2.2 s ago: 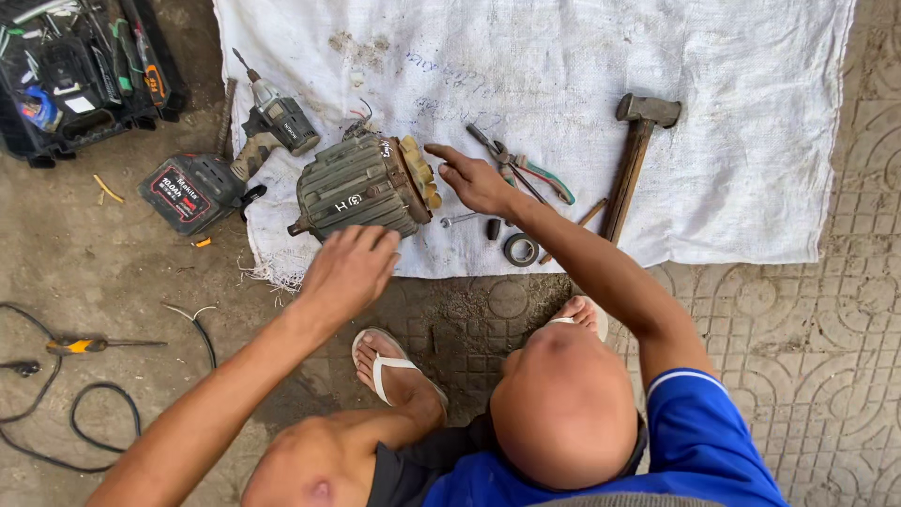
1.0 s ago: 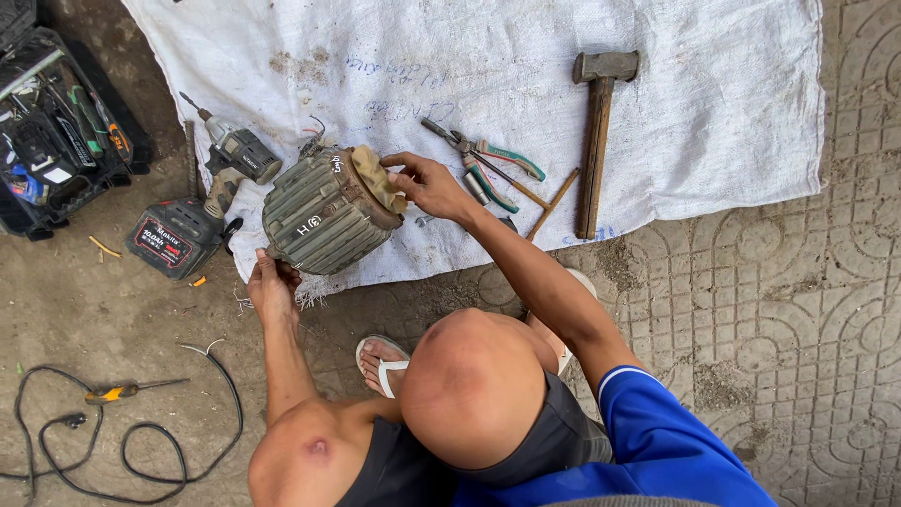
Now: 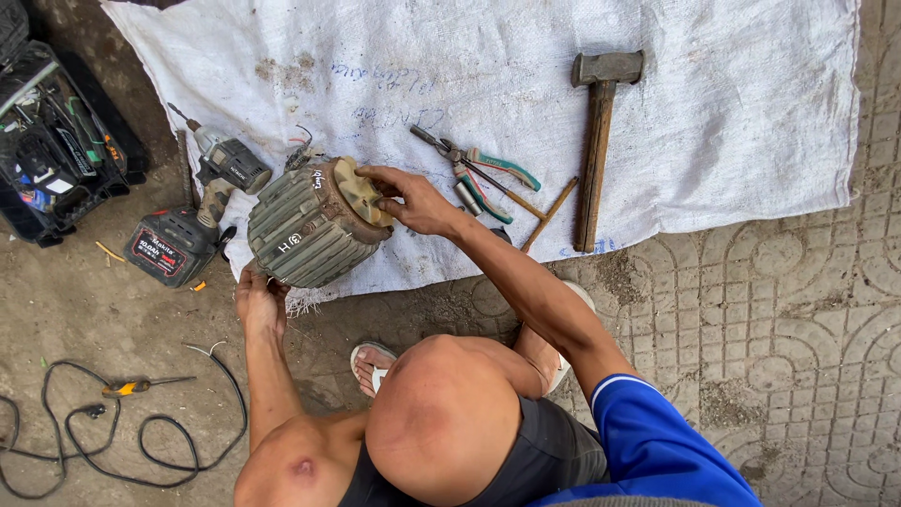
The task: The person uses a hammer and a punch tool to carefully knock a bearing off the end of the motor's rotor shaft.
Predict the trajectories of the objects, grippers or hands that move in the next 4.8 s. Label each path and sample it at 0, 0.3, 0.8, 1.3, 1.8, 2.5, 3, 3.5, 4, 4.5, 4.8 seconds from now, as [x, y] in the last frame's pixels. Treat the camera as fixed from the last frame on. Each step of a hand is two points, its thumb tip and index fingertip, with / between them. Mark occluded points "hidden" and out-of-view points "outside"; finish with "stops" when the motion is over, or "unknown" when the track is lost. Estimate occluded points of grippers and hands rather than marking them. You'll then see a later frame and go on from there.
left hand: [254, 256]/[261, 259] [264, 258]/[259, 256] [276, 274]/[263, 260] [278, 276]/[272, 261] [270, 268]/[267, 262] [258, 254]/[274, 266] [251, 250]/[277, 268] [250, 248]/[285, 280] [247, 263]/[258, 251] stops
right hand: [377, 206]/[355, 167] [374, 210]/[373, 171] [392, 217]/[390, 209] [395, 216]/[392, 212] [390, 224]/[392, 220] [388, 232]/[391, 214] [381, 215]/[386, 228] [374, 256]/[373, 260] [361, 176]/[363, 179] [349, 187]/[353, 184] [353, 188]/[355, 183]

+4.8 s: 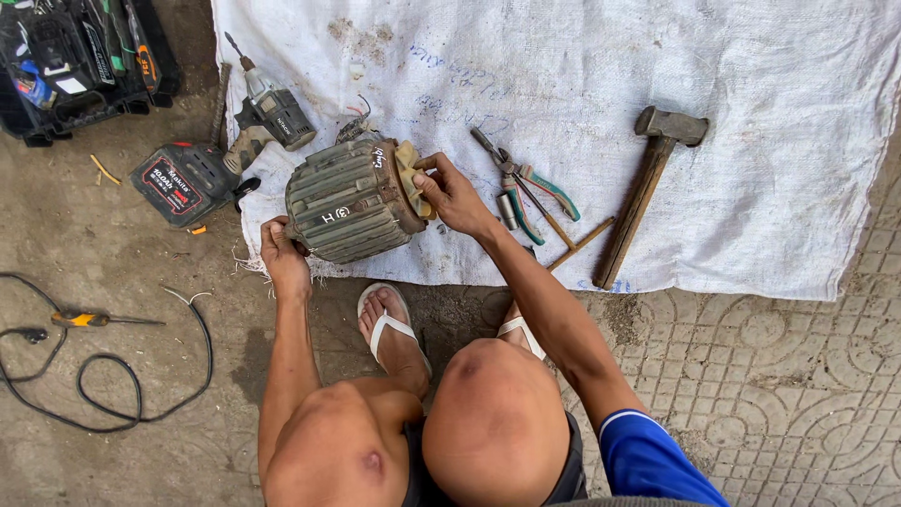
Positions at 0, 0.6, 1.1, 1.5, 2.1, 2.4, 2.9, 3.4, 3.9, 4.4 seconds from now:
grey ribbed electric motor with yellow fan: [353, 199] [353, 199] [354, 200] [353, 200] [354, 204] [354, 202] [368, 214] [414, 206] [393, 210] [442, 202]
left hand: [267, 221]/[284, 216] [267, 221]/[283, 216] [270, 224]/[286, 219] [273, 229]/[290, 223] [270, 229]/[288, 223] [269, 226]/[286, 219] [271, 256]/[300, 208] [352, 213]/[366, 211] [315, 222]/[350, 223] [456, 267]/[408, 213]
right hand: [408, 176]/[407, 170] [414, 182]/[414, 172] [416, 184]/[416, 174] [418, 184]/[416, 173] [420, 187]/[417, 174] [415, 188]/[416, 176] [422, 195]/[428, 199] [471, 199]/[485, 203] [418, 204]/[445, 208] [487, 190]/[481, 221]

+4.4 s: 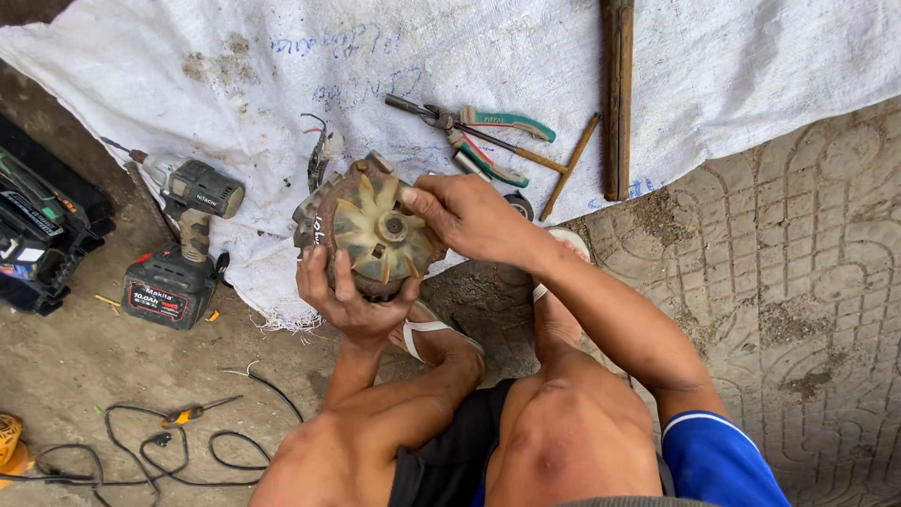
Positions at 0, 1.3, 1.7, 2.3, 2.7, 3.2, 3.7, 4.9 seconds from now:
left hand: [421, 285]/[340, 257] [384, 301]/[345, 264] [384, 303]/[333, 270] [382, 298]/[329, 264] [381, 299]/[332, 264] [386, 294]/[347, 255] [383, 291]/[339, 254] [388, 297]/[327, 276]
right hand: [407, 194]/[424, 224] [426, 236]/[417, 198] [426, 252]/[428, 218] [420, 268]/[428, 238] [404, 289]/[421, 259] [424, 247]/[415, 207] [396, 247]/[389, 213] [397, 248]/[401, 215]

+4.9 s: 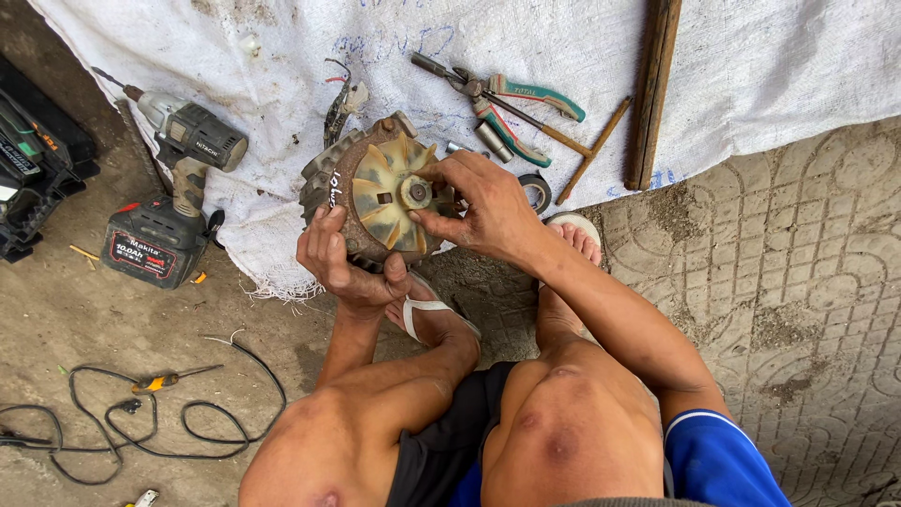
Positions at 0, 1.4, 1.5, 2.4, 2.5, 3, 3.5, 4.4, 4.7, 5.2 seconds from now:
grey ribbed electric motor with yellow fan: [374, 193] [379, 193] [377, 193] [390, 191] [391, 190] [391, 194] [384, 199] [365, 207] [358, 211] [354, 222]
pliers with teal and red handles: [507, 104] [507, 104] [507, 104] [507, 104] [507, 104] [506, 99] [512, 104] [499, 101] [514, 124] [419, 194]
left hand: [402, 268]/[342, 240] [419, 265]/[330, 230] [423, 269]/[331, 232] [409, 265]/[365, 225] [406, 264]/[365, 224] [398, 261]/[365, 225] [387, 265]/[364, 224] [366, 267]/[368, 233] [367, 266]/[371, 232] [384, 260]/[380, 229]
right hand: [416, 218]/[423, 183] [418, 218]/[396, 183] [403, 224]/[414, 185] [518, 162]/[536, 134] [512, 165]/[532, 122] [507, 124]/[535, 86] [611, 149]/[620, 151] [514, 149]/[533, 93] [520, 154]/[544, 135] [415, 215]/[415, 149]

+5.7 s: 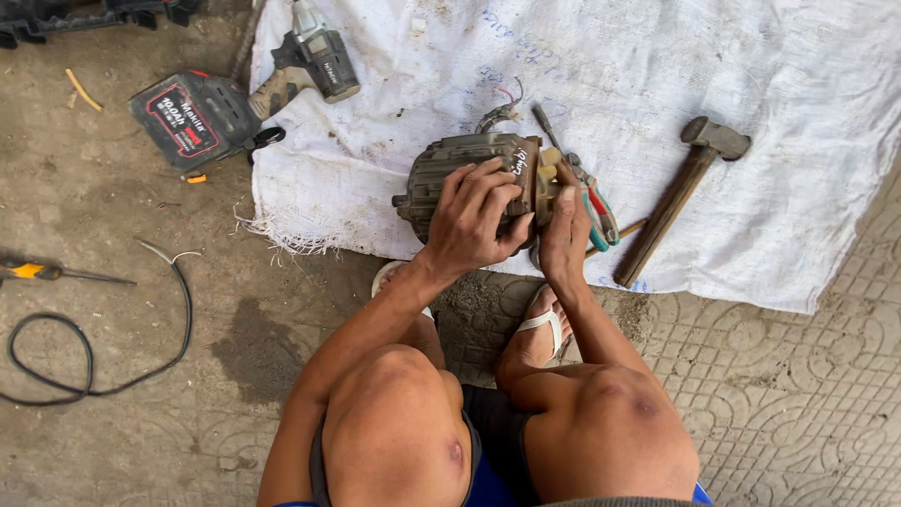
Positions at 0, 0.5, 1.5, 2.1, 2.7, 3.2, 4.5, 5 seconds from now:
grey ribbed electric motor with yellow fan: [473, 186] [496, 184] [498, 187] [499, 194] [502, 195] [506, 196] [497, 194] [492, 194]
left hand: [532, 220]/[520, 197] [562, 216]/[550, 193] [484, 215]/[485, 187] [411, 198]/[418, 205] [408, 202]/[418, 209] [408, 201]/[419, 213] [410, 205]/[412, 195] [398, 164]/[398, 169]
right hand: [574, 198]/[560, 170] [574, 199]/[575, 180] [574, 164]/[561, 217] [577, 192]/[581, 180] [598, 216]/[599, 213] [588, 209]/[589, 205] [613, 193]/[601, 185] [614, 206]/[600, 209]

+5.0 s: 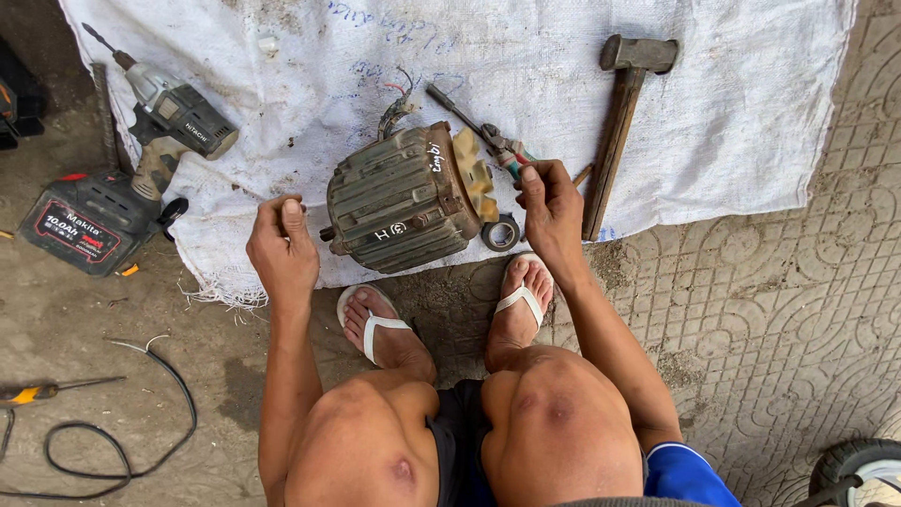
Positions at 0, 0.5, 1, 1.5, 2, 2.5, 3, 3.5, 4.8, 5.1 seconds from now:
grey ribbed electric motor with yellow fan: [404, 199] [410, 210] [397, 207] [356, 196] [372, 140] [358, 140] [363, 145] stops
short black socket: hidden hidden hidden hidden [464, 217] [496, 199] [467, 235] [386, 281] [379, 313] hidden
long steel socket: hidden hidden hidden [468, 175] [468, 175] [468, 175] [468, 175] [468, 175] [397, 293] [346, 260]
left hand: [287, 206]/[297, 207] [454, 144]/[436, 138] [421, 154]/[418, 142] [282, 160]/[302, 148] [293, 81]/[306, 93] [361, 230]/[338, 231] [384, 264]/[382, 269] [401, 301]/[388, 264] [381, 281]/[408, 284] [353, 278]/[360, 266]
right hand: [530, 175]/[520, 179] [456, 260]/[455, 252] [441, 268]/[450, 230] [412, 220]/[426, 201] [466, 160]/[487, 173] [495, 219]/[511, 200] [480, 239]/[455, 225] [395, 298]/[379, 277] [399, 311]/[394, 285] [439, 244]/[434, 225]

